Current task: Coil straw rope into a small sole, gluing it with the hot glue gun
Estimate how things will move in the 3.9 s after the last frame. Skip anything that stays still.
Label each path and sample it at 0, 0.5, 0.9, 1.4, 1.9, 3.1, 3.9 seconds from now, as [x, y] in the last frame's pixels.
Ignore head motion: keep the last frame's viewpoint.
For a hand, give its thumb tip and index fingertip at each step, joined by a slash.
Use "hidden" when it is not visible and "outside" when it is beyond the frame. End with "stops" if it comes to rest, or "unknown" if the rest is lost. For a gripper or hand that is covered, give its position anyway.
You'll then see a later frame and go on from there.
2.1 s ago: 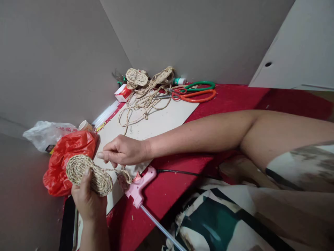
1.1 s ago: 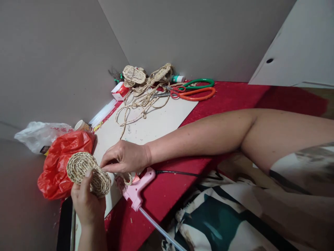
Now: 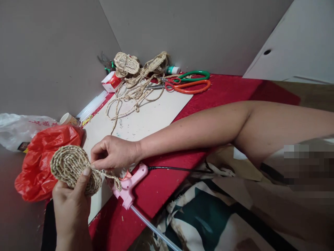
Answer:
coiled straw sole: [73, 171] [74, 171] [72, 173] [76, 173] [60, 174] [67, 154] [70, 158]
straw rope: [107, 175] [105, 175] [106, 172] [107, 177] [101, 167] [107, 124] [96, 167]
right hand: [93, 169]/[99, 170] [91, 168]/[97, 172] [92, 165]/[102, 165] [95, 175]/[97, 173] [82, 162]/[91, 169] [97, 151]/[96, 148] [84, 151]/[94, 156]

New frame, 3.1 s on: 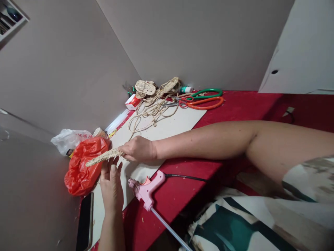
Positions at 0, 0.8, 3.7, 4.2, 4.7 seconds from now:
coiled straw sole: [105, 156] [107, 160] [118, 151] [124, 145] [120, 150]
straw rope: [131, 136] [126, 168] hidden hidden [107, 141]
left hand: [112, 165]/[109, 155] [104, 163]/[108, 156] unknown
right hand: [124, 157]/[123, 154] [116, 155]/[122, 160] [119, 151]/[126, 151] [124, 144]/[131, 147] [121, 149]/[129, 151]

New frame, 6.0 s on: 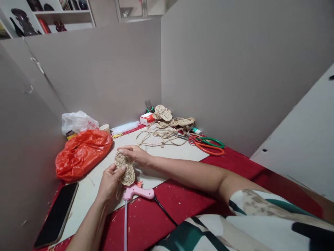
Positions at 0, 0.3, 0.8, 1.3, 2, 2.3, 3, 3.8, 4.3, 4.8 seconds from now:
coiled straw sole: [125, 168] [127, 164] [129, 157] [131, 146] [129, 152] [129, 154] [130, 152] [124, 152] [119, 158] [87, 156]
straw rope: [140, 142] [140, 142] [140, 142] [140, 142] [140, 142] [125, 165] [126, 164] [120, 168] stops
left hand: [127, 167]/[126, 162] [129, 166]/[129, 165] [122, 163]/[124, 160] [109, 166]/[103, 155] [124, 171]/[118, 154] [117, 167]/[115, 156] [128, 170]/[120, 157] [126, 166]/[115, 155] [122, 166]/[112, 152] [87, 157]/[91, 152]
right hand: [119, 153]/[118, 157] [121, 149]/[123, 155] [124, 142]/[123, 147] [128, 131]/[127, 134] [127, 137]/[125, 140] [128, 138]/[126, 140] [131, 134]/[130, 137] [130, 137]/[122, 139] [122, 146]/[114, 149] [129, 189]/[121, 172]

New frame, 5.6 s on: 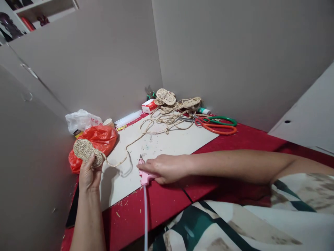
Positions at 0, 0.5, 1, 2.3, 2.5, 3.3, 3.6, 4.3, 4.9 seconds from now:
coiled straw sole: [88, 153] [102, 152] [106, 152] [106, 149] [107, 148] [110, 146] [117, 167] [127, 167] [128, 165]
straw rope: [124, 160] [128, 166] [133, 160] [132, 158] [132, 157] [134, 157] [128, 156] [130, 151] [151, 130]
left hand: [96, 154]/[91, 153] [110, 155]/[106, 150] [116, 154]/[111, 151] [118, 154]/[114, 151] [118, 154]/[113, 150] [114, 153]/[111, 149] [120, 160]/[114, 155] [120, 163]/[122, 159] [121, 163]/[123, 158]
right hand: [157, 180]/[139, 168] [113, 161]/[115, 158] [118, 156]/[123, 158] [120, 156]/[124, 156] [119, 152]/[120, 151] [119, 152]/[121, 153] [123, 152]/[116, 150] [122, 143]/[116, 141] [122, 150]/[122, 151]

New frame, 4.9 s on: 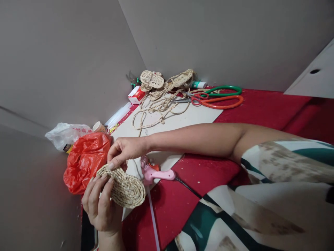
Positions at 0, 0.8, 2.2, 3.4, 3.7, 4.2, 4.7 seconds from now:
coiled straw sole: [122, 186] [120, 182] [119, 186] [120, 185] [120, 175] [122, 185] [87, 179]
straw rope: [140, 132] [129, 167] [140, 140] [141, 139] [130, 161] [128, 165] [128, 182]
left hand: [115, 182]/[113, 181] [108, 176]/[100, 168] [105, 178]/[97, 171] [96, 179]/[94, 171] [94, 178]/[86, 171] [123, 174]/[116, 167] [97, 172]/[87, 169]
right hand: [109, 173]/[112, 170] [112, 176]/[115, 170] [115, 181]/[116, 179] [112, 180]/[113, 176] [108, 162]/[112, 161] [112, 162]/[114, 163] [160, 184]/[148, 172]

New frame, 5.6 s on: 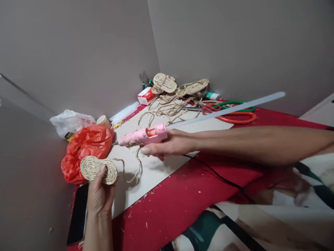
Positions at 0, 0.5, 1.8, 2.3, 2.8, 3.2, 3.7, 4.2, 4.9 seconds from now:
coiled straw sole: [99, 170] [114, 169] [112, 168] [112, 168] [112, 167] stops
pink hot glue gun: [145, 137] [149, 145] [149, 148] [149, 148] [149, 149] [149, 149] [149, 153] stops
left hand: [106, 166]/[103, 164] [116, 164]/[115, 164] [113, 167]/[113, 162] [112, 168]/[112, 162] [113, 167]/[113, 161] [113, 166]/[113, 160] stops
right hand: [142, 155]/[134, 153] [146, 160]/[137, 164] [147, 163]/[134, 160] [148, 163]/[133, 159] [148, 165]/[141, 166] [148, 165]/[160, 161] [149, 169]/[158, 167] [149, 169]/[161, 164] [150, 171]/[161, 167]

